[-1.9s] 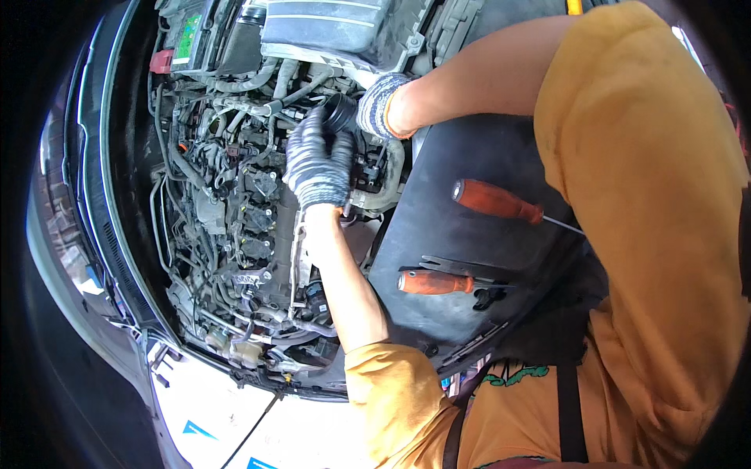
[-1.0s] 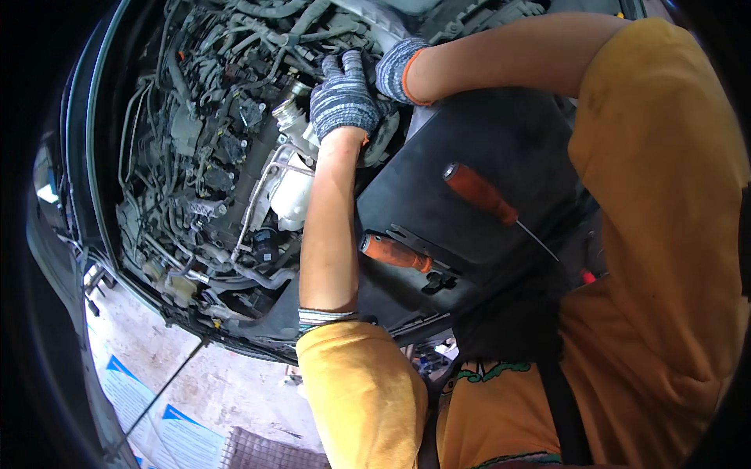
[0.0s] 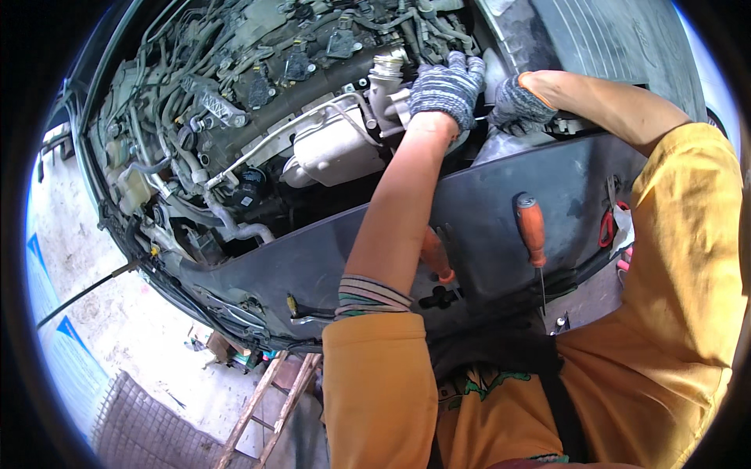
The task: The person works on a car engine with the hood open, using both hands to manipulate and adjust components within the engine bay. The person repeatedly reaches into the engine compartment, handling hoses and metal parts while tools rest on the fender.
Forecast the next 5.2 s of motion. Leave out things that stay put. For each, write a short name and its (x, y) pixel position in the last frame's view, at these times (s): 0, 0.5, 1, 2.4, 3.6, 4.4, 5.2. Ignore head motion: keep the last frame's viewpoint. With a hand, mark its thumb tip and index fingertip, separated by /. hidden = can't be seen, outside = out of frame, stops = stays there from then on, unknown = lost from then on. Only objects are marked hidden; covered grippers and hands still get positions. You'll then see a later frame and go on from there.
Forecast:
slim silver wrench: (481, 118) (489, 115) (498, 115) hidden (458, 121) stops
left hand: (468, 103)/(472, 63) (462, 93)/(474, 59) (465, 82)/(478, 60) (457, 95)/(477, 63) (336, 167)/(330, 159) (351, 167)/(343, 159) (370, 160)/(363, 153)
right hand: (480, 100)/(479, 100) (478, 104)/(476, 100) (488, 111)/(485, 104) (478, 104)/(477, 104) (482, 123)/(486, 120) (479, 128)/(489, 123) (475, 126)/(482, 124)

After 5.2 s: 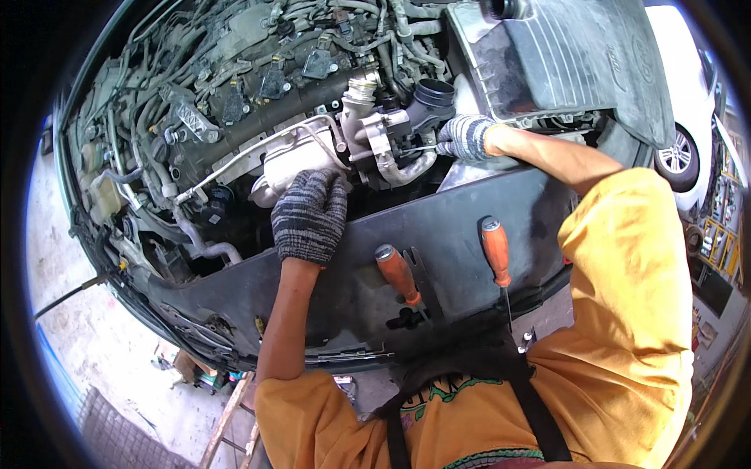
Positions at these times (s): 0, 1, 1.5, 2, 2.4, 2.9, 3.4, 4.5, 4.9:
slim silver wrench: (422, 148) hidden hidden (444, 141) (443, 144) (448, 140) hidden (453, 132) (444, 144)
left hand: (336, 186)/(330, 179) (427, 146)/(430, 129) (439, 125)/(452, 100) (431, 127)/(453, 99) (434, 126)/(453, 97) (425, 126)/(452, 96) (451, 126)/(449, 96) (448, 133)/(451, 102) (438, 110)/(440, 88)
right hand: (440, 151)/(446, 149) (440, 149)/(448, 142) (429, 152)/(423, 140) (460, 123)/(460, 121) (458, 129)/(456, 121) (462, 131)/(462, 124) (458, 127)/(452, 114) (455, 146)/(454, 146) (448, 149)/(453, 150)

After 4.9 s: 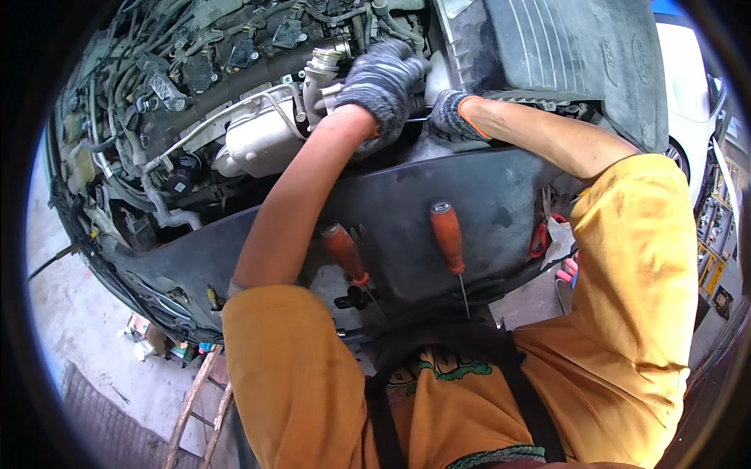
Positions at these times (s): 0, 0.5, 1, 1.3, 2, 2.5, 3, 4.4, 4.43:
slim silver wrench: (420, 120) (400, 122) (410, 123) (407, 116) (381, 88) hidden hidden hidden hidden
left hand: (412, 81)/(418, 59) (354, 159)/(349, 155) (363, 155)/(353, 142) (359, 154)/(347, 142) (345, 115)/(350, 125) (368, 70)/(371, 66) (328, 50)/(324, 48) (336, 56)/(329, 55) (336, 56)/(329, 54)
right hand: (423, 125)/(429, 127) (429, 130)/(438, 129) (445, 134)/(448, 130) (429, 132)/(436, 120) (415, 96)/(413, 84) (378, 85)/(382, 70) (385, 110)/(393, 105) (379, 81)/(388, 84) (379, 80)/(387, 84)

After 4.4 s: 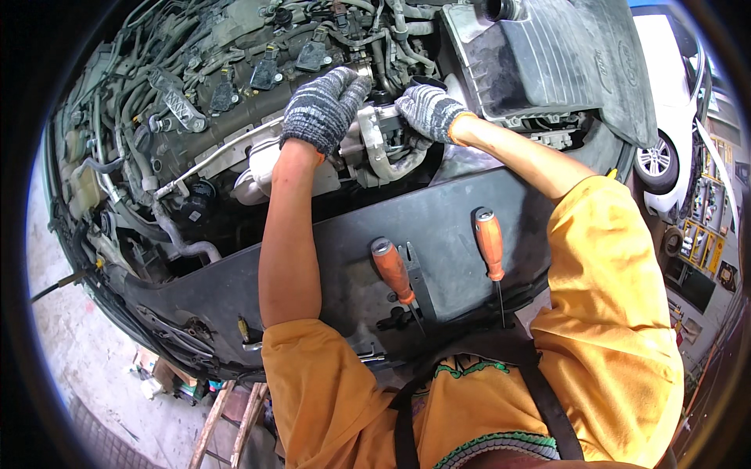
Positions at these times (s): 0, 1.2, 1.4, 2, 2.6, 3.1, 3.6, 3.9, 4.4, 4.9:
left hand: (365, 82)/(354, 81) (366, 86)/(354, 85) (368, 86)/(355, 85) (367, 88)/(357, 86) (369, 90)/(358, 87) (372, 91)/(360, 89) stops
right hand: (398, 106)/(405, 110) (414, 157)/(406, 155) (417, 157)/(409, 154) (404, 125)/(402, 121) (402, 108)/(409, 104) (403, 101)/(408, 98) (415, 151)/(404, 143) (429, 171)/(413, 167) (432, 173)/(415, 172) (424, 146)/(407, 142)

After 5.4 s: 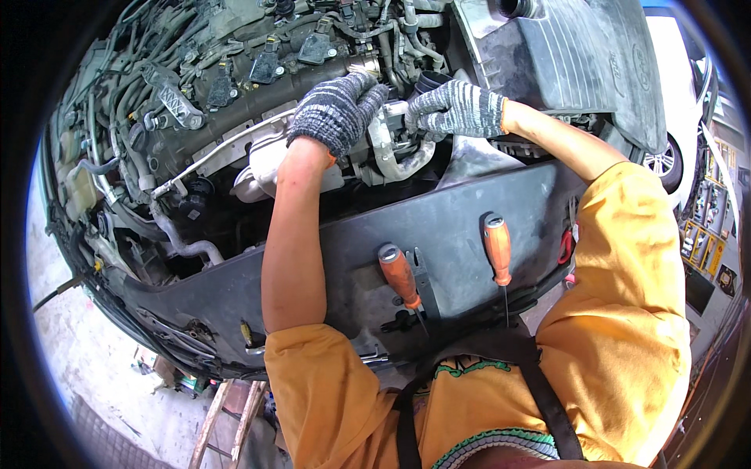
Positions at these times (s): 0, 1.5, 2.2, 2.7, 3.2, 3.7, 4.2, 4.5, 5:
slim silver wrench: hidden hidden hidden hidden (393, 29) (380, 136) (373, 116) (369, 106) hidden
left hand: (380, 93)/(368, 85) (387, 97)/(373, 90) (383, 96)/(370, 92) (411, 128)/(407, 119) (349, 55)/(326, 41) (367, 160)/(360, 151) (354, 141)/(361, 132) (364, 143)/(361, 139) (363, 137)/(364, 119)
right hand: (425, 124)/(411, 125) (407, 104)/(412, 99) (419, 114)/(421, 106) (432, 104)/(428, 96) (418, 58)/(414, 56) (422, 69)/(416, 61) (390, 142)/(377, 127) (403, 140)/(391, 128) (401, 145)/(393, 135)

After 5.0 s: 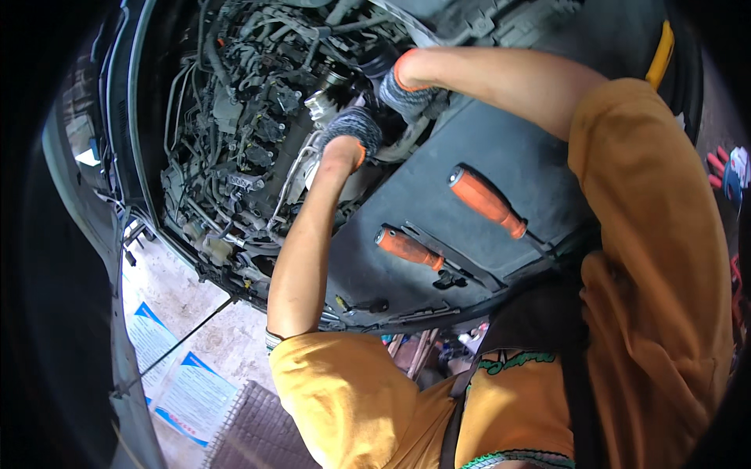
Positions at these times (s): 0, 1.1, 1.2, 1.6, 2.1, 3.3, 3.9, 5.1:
left hand: (377, 125)/(373, 107) (369, 110)/(362, 96) (365, 127)/(358, 108) (363, 130)/(368, 106) (366, 103)/(373, 94) (410, 129)/(397, 119) (371, 115)/(372, 106) (409, 140)/(398, 144)
right hand: (412, 112)/(408, 104) (404, 100)/(402, 95) (397, 108)/(396, 103) (402, 103)/(402, 100) (393, 98)/(400, 96) (409, 108)/(410, 105) (402, 103)/(401, 101) (413, 109)/(412, 105)

